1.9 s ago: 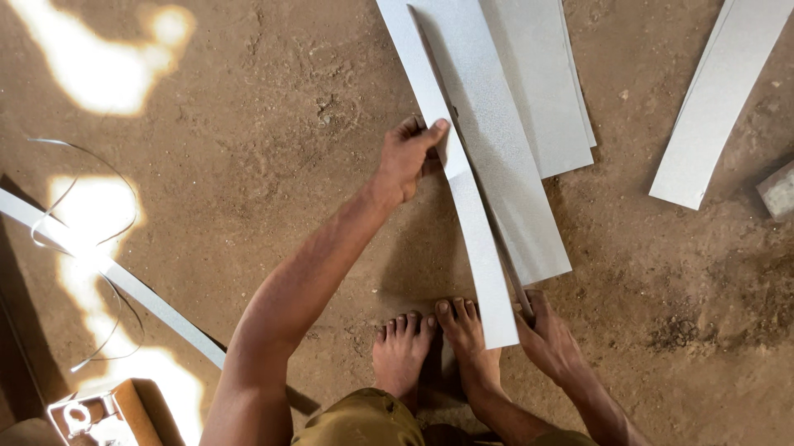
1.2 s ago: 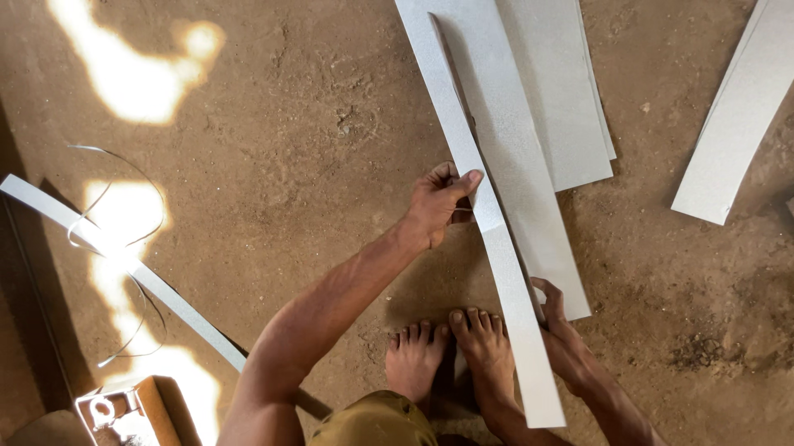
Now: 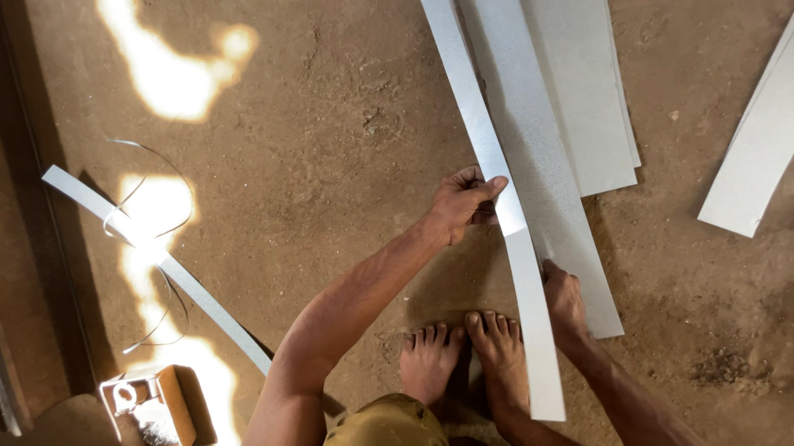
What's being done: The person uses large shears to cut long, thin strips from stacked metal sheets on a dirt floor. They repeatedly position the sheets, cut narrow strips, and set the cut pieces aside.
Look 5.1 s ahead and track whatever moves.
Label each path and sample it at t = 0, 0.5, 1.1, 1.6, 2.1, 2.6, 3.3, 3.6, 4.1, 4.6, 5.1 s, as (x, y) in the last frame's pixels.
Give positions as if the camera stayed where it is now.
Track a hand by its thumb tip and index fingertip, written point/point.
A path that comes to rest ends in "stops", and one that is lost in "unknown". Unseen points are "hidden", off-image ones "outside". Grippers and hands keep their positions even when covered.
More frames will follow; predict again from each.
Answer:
large metal shears: (478, 74) (507, 140) (499, 118) (460, 116) (461, 128) (461, 128) (461, 128) (461, 128) (480, 127) (509, 219) (500, 191)
wide metal sheet: (543, 167) (542, 146) (532, 131) (518, 133) (571, 114) outside stops
narrow metal strip: (509, 213) (523, 223) (523, 220) (292, 157) (230, 261) (188, 207) (173, 227) stops
wide metal sheet: (586, 93) (586, 93) (586, 93) (586, 93) (586, 93) (586, 93) (570, 76) (463, 78) (417, 2) (429, 27) (465, 56)
left hand: (503, 181)/(493, 189) (507, 184)/(494, 196) (498, 179)/(488, 189) (308, 153)/(308, 144) (437, 335)/(444, 316) (263, 219)/(243, 201) (462, 179)/(467, 162) (455, 172)/(456, 160) (412, 22)/(405, 15) (423, 52)/(402, 27) (435, 72)/(426, 47)
right hand: (540, 270)/(533, 280) (528, 235)/(535, 232) (519, 201)/(521, 197) (484, 253)/(516, 236) (616, 228)/(626, 228) (677, 151)/(786, 116) (578, 107)/(587, 105) (537, 164)/(525, 162) (518, 226)/(543, 200) (536, 324)/(533, 324) (532, 296)/(524, 292)

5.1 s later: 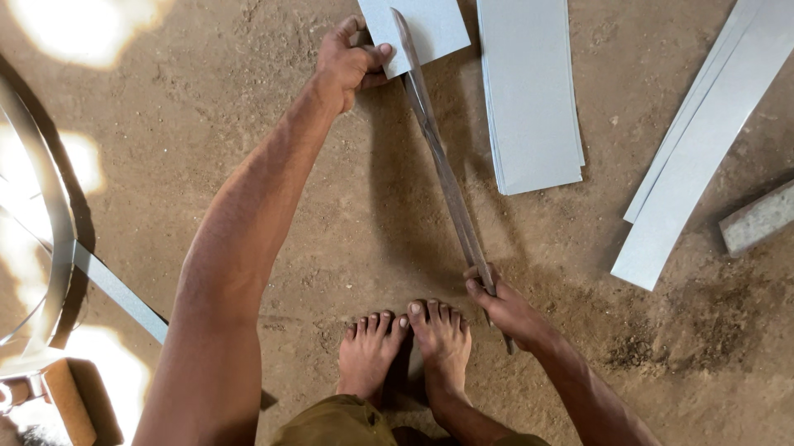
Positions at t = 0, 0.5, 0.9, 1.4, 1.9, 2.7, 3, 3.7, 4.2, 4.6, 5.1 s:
large metal shears: (449, 180) (444, 182) (443, 181) (442, 181) (434, 166) (439, 173) (438, 172) (443, 181) (453, 203) (447, 190) (453, 194)
wide metal sheet: (424, 27) (425, 34) (426, 32) (413, 14) (405, 3) (415, 36) (417, 36) (424, 66) (439, 96) (437, 97) (447, 115)
narrow metal strip: hidden hidden hidden hidden hidden hidden hidden (419, 153) (428, 177) (423, 158) (437, 192)
left hand: (392, 47)/(383, 18) (391, 49)/(384, 23) (390, 52)/(383, 27) (389, 52)/(381, 28) (390, 52)/(382, 30) (399, 95)/(395, 86) (396, 78)/(395, 72) (413, 135)/(411, 137) (413, 143)/(409, 152) (406, 115)/(400, 119) (411, 132)/(406, 133)
right hand: (473, 286)/(466, 282) (469, 284)/(460, 280) (465, 284)/(463, 292) (464, 282)/(483, 269) (461, 281)/(470, 285) (466, 288)/(476, 285) (464, 284)/(476, 294) (470, 286)/(480, 291) (472, 295)/(482, 286) (473, 299)/(481, 313) (480, 317)/(488, 309)

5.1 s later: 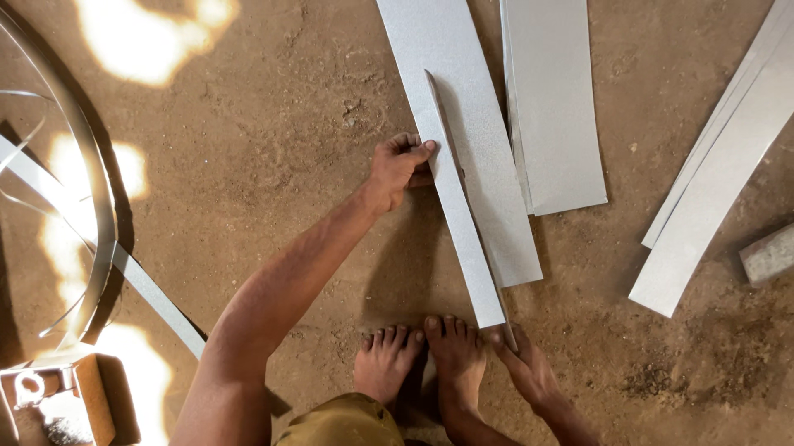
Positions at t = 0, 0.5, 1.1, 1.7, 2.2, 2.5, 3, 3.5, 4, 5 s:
large metal shears: (471, 213) (471, 194) (468, 192) (458, 158) (446, 122) (449, 129) (442, 90) (436, 77) (440, 128) (424, 151)
wide metal sheet: (471, 139) (477, 150) (480, 143) (479, 144) (480, 147) (484, 147) (485, 135) (484, 135) (737, 163) (737, 163)
narrow metal strip: (457, 211) (467, 233) (459, 218) (455, 217) (456, 223) (449, 221) (450, 210) (447, 209) (300, 149) (152, 182)
left hand: (435, 152)/(429, 153) (444, 166)/(435, 171) (447, 168)/(437, 172) (455, 192)/(447, 194) (461, 211)/(453, 213) (462, 215)/(456, 217) (468, 217)/(461, 220) (461, 216)/(456, 219) (311, 162)/(315, 167) (409, 206)/(405, 200)
right hand: (494, 336)/(503, 328) (505, 328)/(515, 308) (504, 311)/(502, 308) (503, 300)/(500, 292) (495, 278)/(501, 251) (487, 278)/(487, 268) (493, 237)/(488, 226) (490, 209)/(471, 216) (456, 252)/(476, 252) (572, 181)/(645, 150)

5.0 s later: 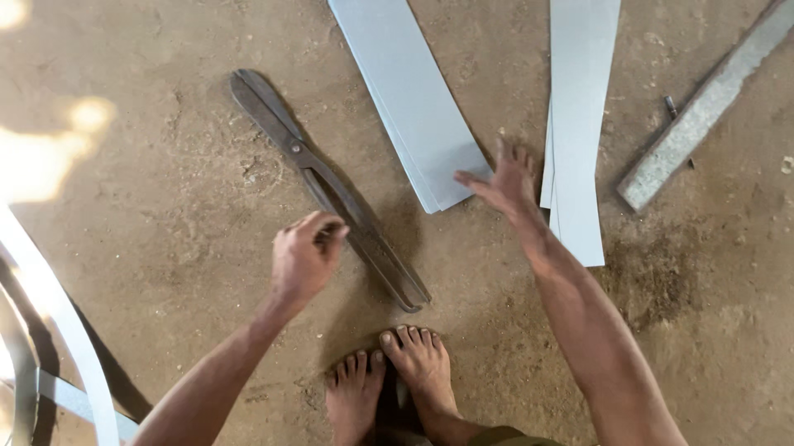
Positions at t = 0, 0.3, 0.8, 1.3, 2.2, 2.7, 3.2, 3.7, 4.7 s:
large metal shears: (325, 186) (325, 186) (325, 186) (373, 204) (409, 253) (407, 250) (407, 248) (408, 250) (411, 256)
wide metal sheet: (412, 102) (420, 96) (314, 132) (280, 87) (326, 131) (332, 140) (327, 132) (314, 118) (332, 142)
left hand: (332, 239)/(329, 235) (371, 226)/(366, 220) (346, 235)/(336, 243) (290, 121)/(291, 121) (340, 180)/(332, 168) (338, 180)/(331, 167) (338, 181)/(331, 168) (337, 176)/(331, 167) (368, 222)/(364, 214)
right hand: (467, 174)/(514, 132) (470, 159)/(500, 139) (423, 232)/(419, 229) (438, 293)/(453, 278) (474, 367)/(472, 361) (477, 364)/(484, 364) (477, 362)/(484, 364) (476, 356)/(487, 370) (477, 361)/(479, 353)

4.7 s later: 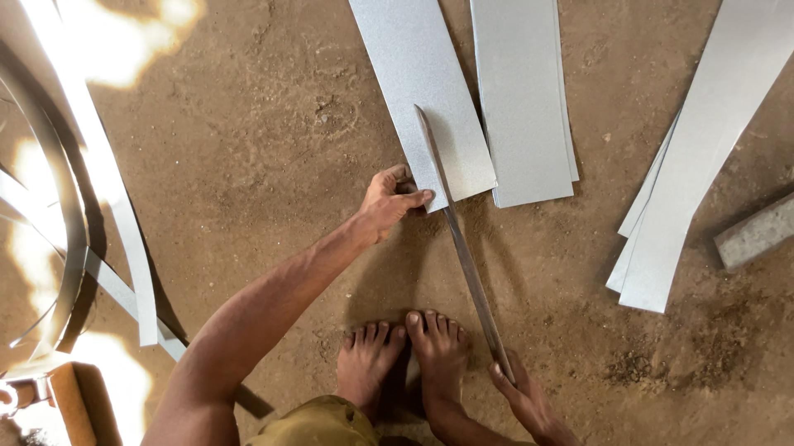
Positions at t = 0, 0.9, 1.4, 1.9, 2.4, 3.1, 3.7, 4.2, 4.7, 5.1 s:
large metal shears: (460, 242) (459, 253) (452, 255) (454, 253) (451, 222) (459, 211) (459, 215) (447, 175) (450, 185) (454, 191)
wide metal sheet: (424, 102) (434, 129) (436, 128) (442, 151) (451, 159) (458, 159) (459, 162) (457, 147) (455, 137) (457, 168)
narrow metal strip: hidden (434, 215) (431, 206) (439, 233) (445, 246) (447, 244) (451, 261) (444, 242) (441, 233) (432, 228)
left hand: (428, 195)/(425, 186) (424, 200)/(421, 197) (417, 179)/(416, 176) (427, 205)/(418, 208) (433, 206)/(421, 210) (444, 220)/(435, 224) (451, 254)/(450, 251) (455, 262)/(454, 258) (441, 256)/(446, 249) (475, 243)/(480, 247)
right hand: (493, 364)/(496, 355) (488, 369)/(493, 355) (480, 374)/(490, 387) (482, 374)/(488, 376) (482, 354)/(496, 329) (466, 342)/(466, 336) (489, 348)/(493, 345) (479, 310)/(482, 290) (471, 309)/(476, 307) (463, 280)/(465, 271)

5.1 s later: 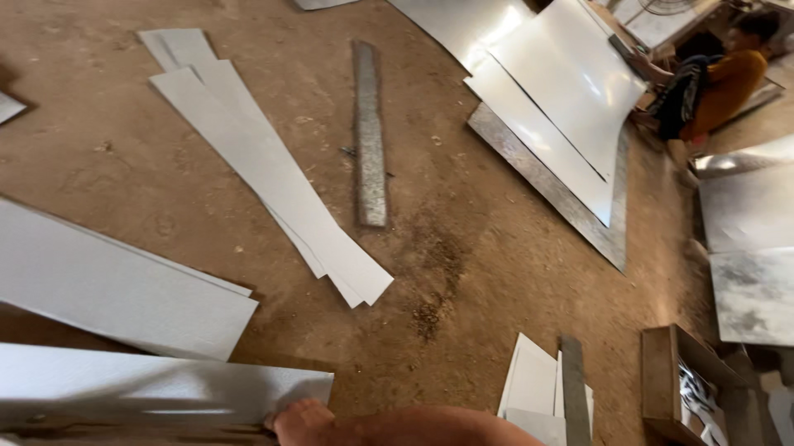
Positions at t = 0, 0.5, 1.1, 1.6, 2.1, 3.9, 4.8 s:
large metal shears: (180, 402) (192, 401) (206, 399) (206, 410) (181, 409) outside outside
wide metal sheet: (161, 384) (172, 383) (190, 383) (199, 386) (214, 385) (207, 401) (278, 241)
left hand: (245, 402)/(261, 394) outside (199, 421)/(200, 427) (195, 422)/(196, 430) (217, 425)/(219, 424) outside outside
right hand: (276, 431)/(275, 420) (348, 432)/(348, 410) (355, 417)/(357, 398) (342, 421)/(360, 419) (324, 421)/(331, 413) (301, 433)/(297, 389) (278, 230)/(285, 233)

